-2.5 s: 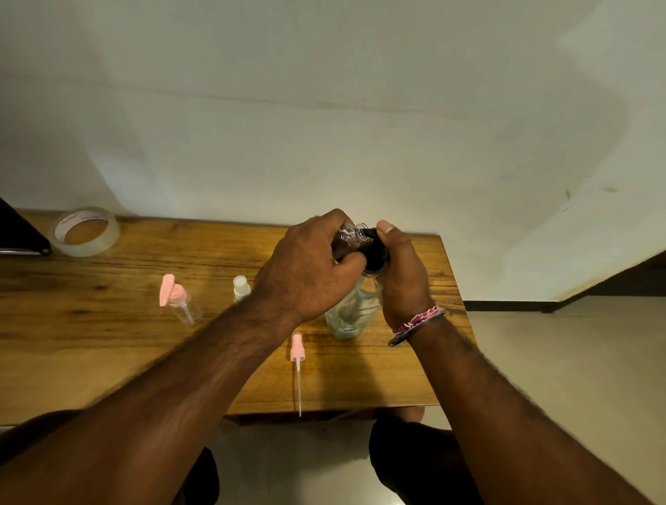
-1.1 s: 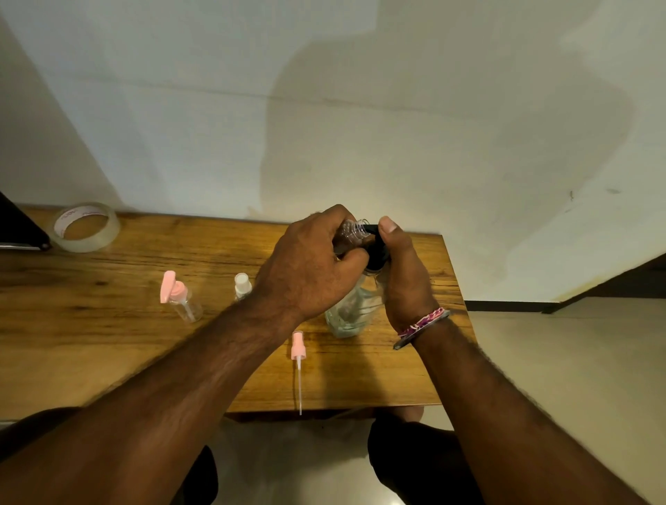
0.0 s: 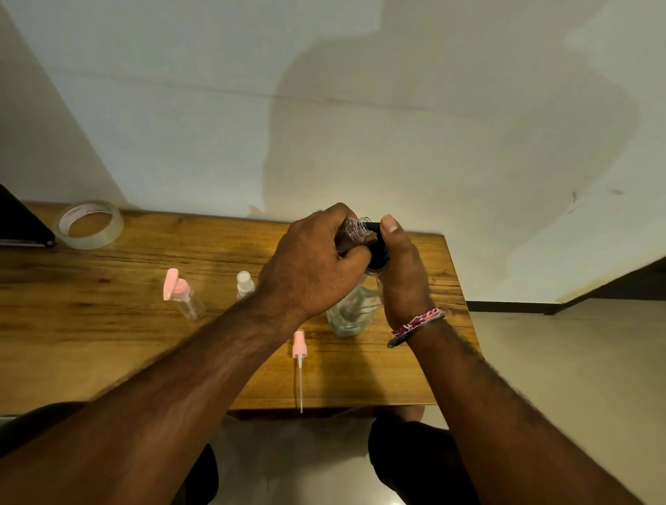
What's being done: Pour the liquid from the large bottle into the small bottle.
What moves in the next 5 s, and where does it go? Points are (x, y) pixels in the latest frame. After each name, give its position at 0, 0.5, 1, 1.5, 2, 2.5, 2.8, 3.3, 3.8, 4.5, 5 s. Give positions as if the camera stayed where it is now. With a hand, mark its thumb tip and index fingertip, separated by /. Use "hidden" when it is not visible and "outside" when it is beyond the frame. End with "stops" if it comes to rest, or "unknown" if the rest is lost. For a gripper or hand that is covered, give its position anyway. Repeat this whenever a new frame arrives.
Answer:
right hand: (383, 215)/(344, 228) (384, 217)/(344, 233) (384, 214)/(343, 227) (382, 220)/(346, 234) (383, 216)/(343, 230) (385, 215)/(343, 230) (383, 215)/(345, 231) (379, 220)/(347, 240) (376, 220)/(346, 243) (383, 219)/(347, 233) (381, 221)/(350, 236)

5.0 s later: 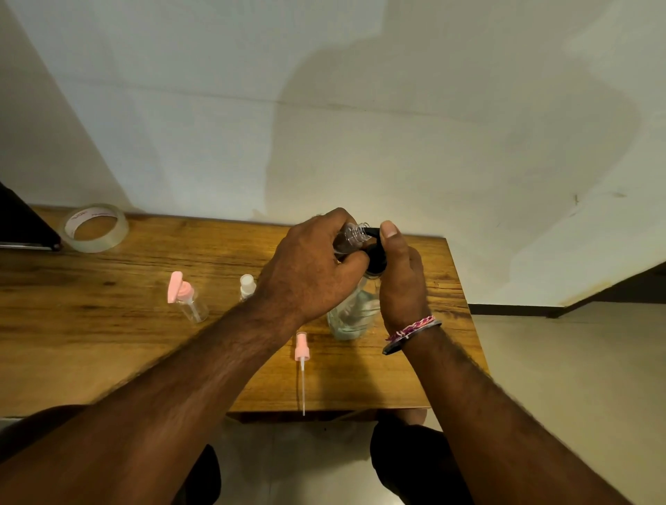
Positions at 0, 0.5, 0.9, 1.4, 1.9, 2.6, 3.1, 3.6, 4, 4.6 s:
right hand: (383, 224)/(352, 239) (382, 222)/(345, 232) (385, 224)/(346, 235) (385, 222)/(346, 235) (385, 220)/(346, 233) (385, 222)/(351, 236) (385, 221)/(346, 236) (387, 223)/(349, 235) (386, 222)/(349, 238) (389, 214)/(345, 227)

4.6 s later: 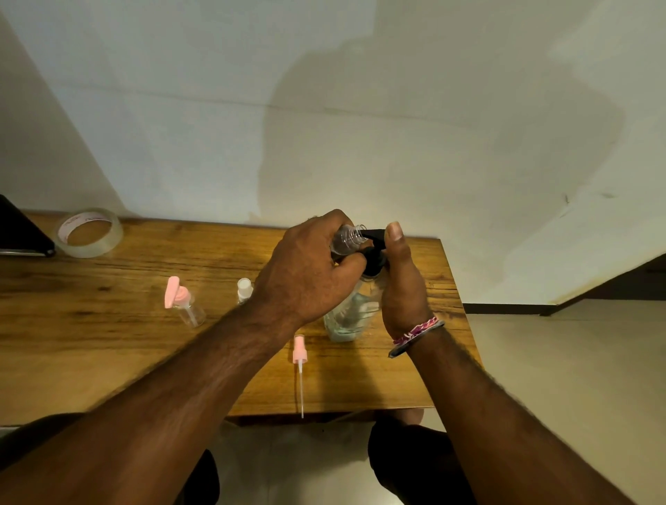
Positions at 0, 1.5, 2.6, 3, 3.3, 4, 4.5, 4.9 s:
right hand: (385, 218)/(342, 230) (377, 223)/(345, 235) (377, 225)/(339, 239) (379, 220)/(338, 236) (378, 224)/(341, 236) (378, 225)/(342, 235) (380, 223)/(342, 240) (372, 224)/(341, 242)

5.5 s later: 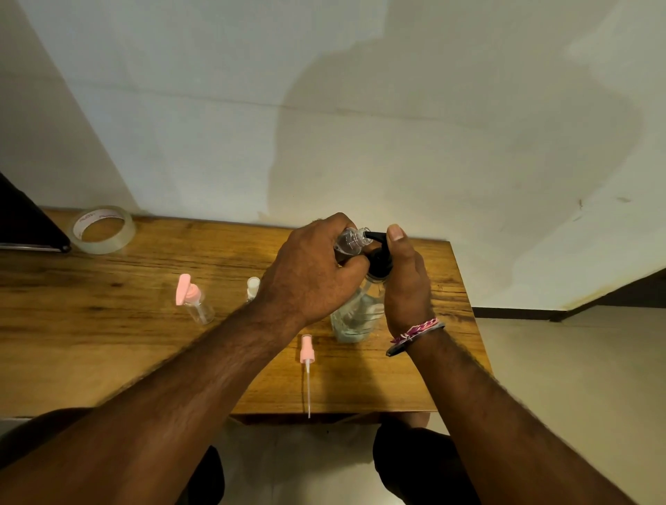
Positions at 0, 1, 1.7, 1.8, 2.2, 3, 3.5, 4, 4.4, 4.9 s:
right hand: (388, 223)/(350, 237) (385, 224)/(355, 248) (390, 227)/(354, 246) (387, 233)/(365, 264) (391, 224)/(352, 241) (390, 224)/(352, 241) (388, 224)/(355, 240) (387, 220)/(352, 239) (388, 225)/(358, 237) (392, 224)/(354, 243)

